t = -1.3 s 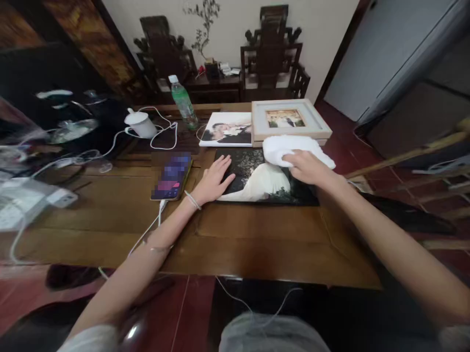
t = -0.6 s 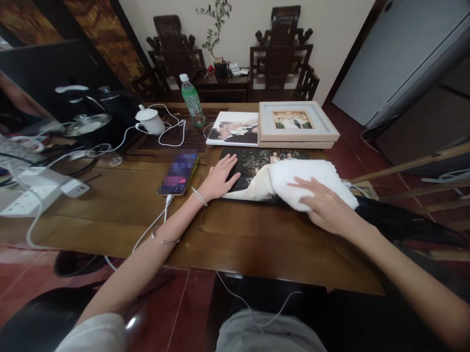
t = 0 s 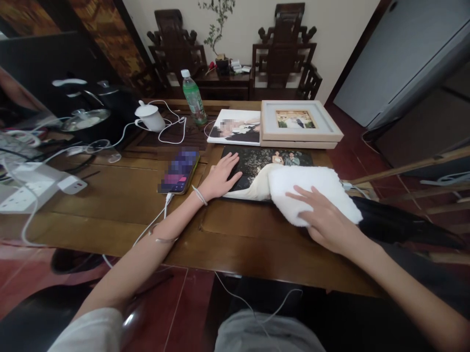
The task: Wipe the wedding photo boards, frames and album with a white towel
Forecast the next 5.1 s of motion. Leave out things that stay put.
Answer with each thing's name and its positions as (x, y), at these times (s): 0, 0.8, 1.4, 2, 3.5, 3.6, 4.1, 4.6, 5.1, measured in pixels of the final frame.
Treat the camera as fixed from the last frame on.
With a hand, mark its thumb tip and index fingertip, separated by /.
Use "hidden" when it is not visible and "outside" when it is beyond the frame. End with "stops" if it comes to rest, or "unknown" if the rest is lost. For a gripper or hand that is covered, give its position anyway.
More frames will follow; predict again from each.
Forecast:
white towel: (310, 194) (308, 184) (303, 154) (312, 211) (284, 151) (285, 161) (282, 185) (273, 151) (274, 192)
right hand: (314, 220)/(294, 220) (310, 209)/(292, 211) (309, 164)/(299, 167) (317, 242)/(296, 244) (281, 160)/(269, 162) (281, 174)/(266, 173) (277, 203)/(258, 201) (268, 158)/(255, 158) (268, 209)/(252, 211)

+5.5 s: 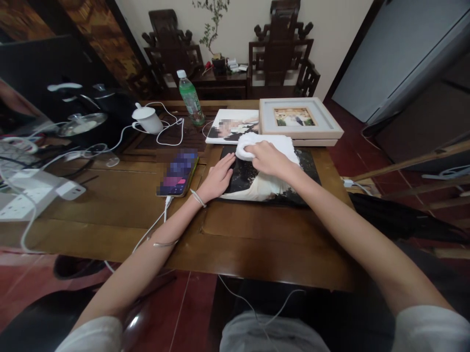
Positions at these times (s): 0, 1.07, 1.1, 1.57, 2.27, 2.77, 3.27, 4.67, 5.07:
white towel: (267, 150) (254, 172) (252, 176) (286, 159) (289, 154) (314, 205) (304, 149) (304, 189) (286, 179)
left hand: (232, 169)/(238, 157) (214, 153)/(229, 147) (214, 153)/(229, 147) (236, 171)/(240, 160) stops
right hand: (259, 157)/(246, 157) (246, 193)/(230, 195) (246, 198)/(230, 202) (282, 171)/(270, 175) (290, 156)/(286, 158) (323, 232)/(311, 240) (309, 153)/(305, 152) (304, 216)/(285, 217) (295, 192)/(289, 197)

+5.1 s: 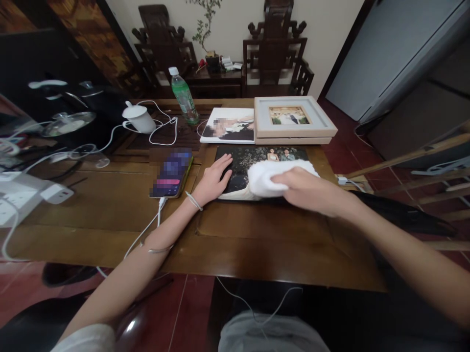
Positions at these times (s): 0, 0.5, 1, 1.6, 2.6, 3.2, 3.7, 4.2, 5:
white towel: (281, 178) (279, 167) (269, 171) (270, 187) (272, 198) (257, 160) (277, 196) (244, 152) (310, 170)
left hand: (232, 171)/(236, 160) (231, 171)/(235, 160) (232, 171)/(236, 160) (230, 170)/(236, 160) (230, 170)/(236, 160) (223, 160)/(230, 150) (231, 164)/(233, 154) (232, 171)/(237, 161) (233, 171)/(236, 160)
right hand: (291, 191)/(284, 196) (276, 187)/(258, 186) (268, 184)/(258, 189) (266, 213)/(245, 211) (268, 218)/(247, 216) (248, 175)/(234, 173) (290, 215)/(277, 226) (242, 156)/(234, 158) (315, 194)/(314, 195)

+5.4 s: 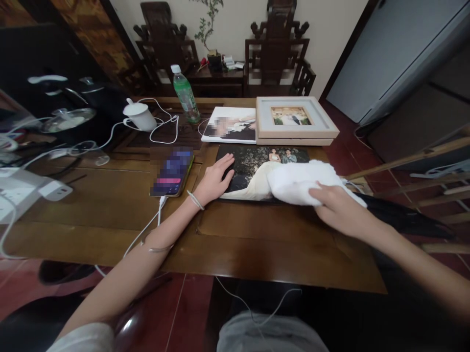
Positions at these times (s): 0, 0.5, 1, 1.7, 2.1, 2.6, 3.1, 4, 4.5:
white towel: (308, 184) (303, 155) (309, 197) (296, 176) (286, 184) (275, 159) (275, 177) (278, 193) (251, 172)
left hand: (234, 170)/(236, 160) (234, 170)/(238, 160) (234, 171)/(237, 160) (234, 171)/(238, 160) (234, 171)/(237, 161) (234, 171)/(237, 160) (234, 171)/(237, 160) (234, 170)/(237, 160) (217, 154)/(228, 145)
right hand: (319, 206)/(319, 210) (307, 174)/(305, 174) (321, 221)/(315, 229) (296, 199)/(280, 199) (289, 204)/(276, 209) (271, 178)/(254, 176) (275, 193)/(263, 196) (283, 213)/(267, 216) (246, 193)/(232, 197)

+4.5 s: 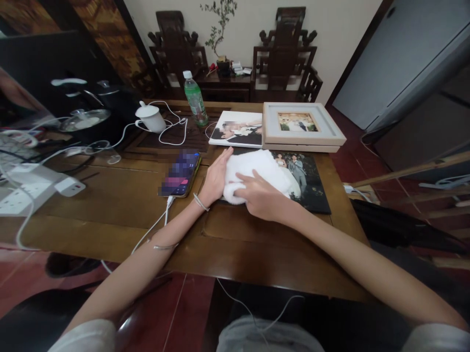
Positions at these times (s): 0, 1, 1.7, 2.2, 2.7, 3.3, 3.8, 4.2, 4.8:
white towel: (257, 176) (245, 150) (321, 194) (303, 159) (322, 204) (304, 158) (320, 201) (301, 169) (315, 185)
left hand: (224, 158)/(235, 149) (239, 174)/(243, 164) stops
right hand: (252, 197)/(237, 201) (242, 148)/(233, 151) (332, 218)/(326, 223) (314, 172)/(315, 169) (330, 233)/(324, 239) (310, 164)/(309, 161) (329, 228)/(322, 233) (316, 186)/(320, 183) (320, 209)/(319, 213)

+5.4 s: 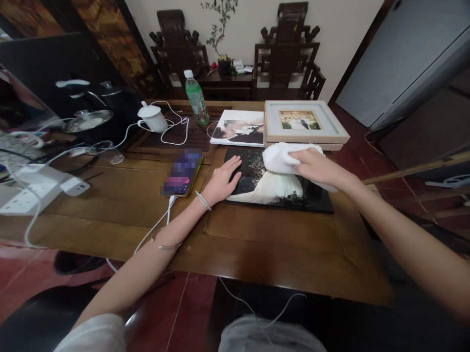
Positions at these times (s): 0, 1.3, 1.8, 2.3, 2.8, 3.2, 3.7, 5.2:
white towel: (294, 160) (275, 152) (279, 201) (270, 156) (275, 177) (276, 189) (256, 174) (295, 159)
left hand: (241, 173)/(245, 162) (241, 173)/(244, 162) (237, 170)/(243, 161) (236, 171)/(242, 160) (236, 171)/(241, 160) (235, 171)/(242, 160) (226, 155)/(232, 147) (240, 172)/(243, 161)
right hand: (300, 169)/(302, 167) (272, 154)/(266, 157) (273, 223)/(256, 226) (263, 161)/(254, 164) (267, 193)/(253, 194) (275, 208)/(262, 212) (248, 194)/(235, 196) (299, 166)/(299, 165)

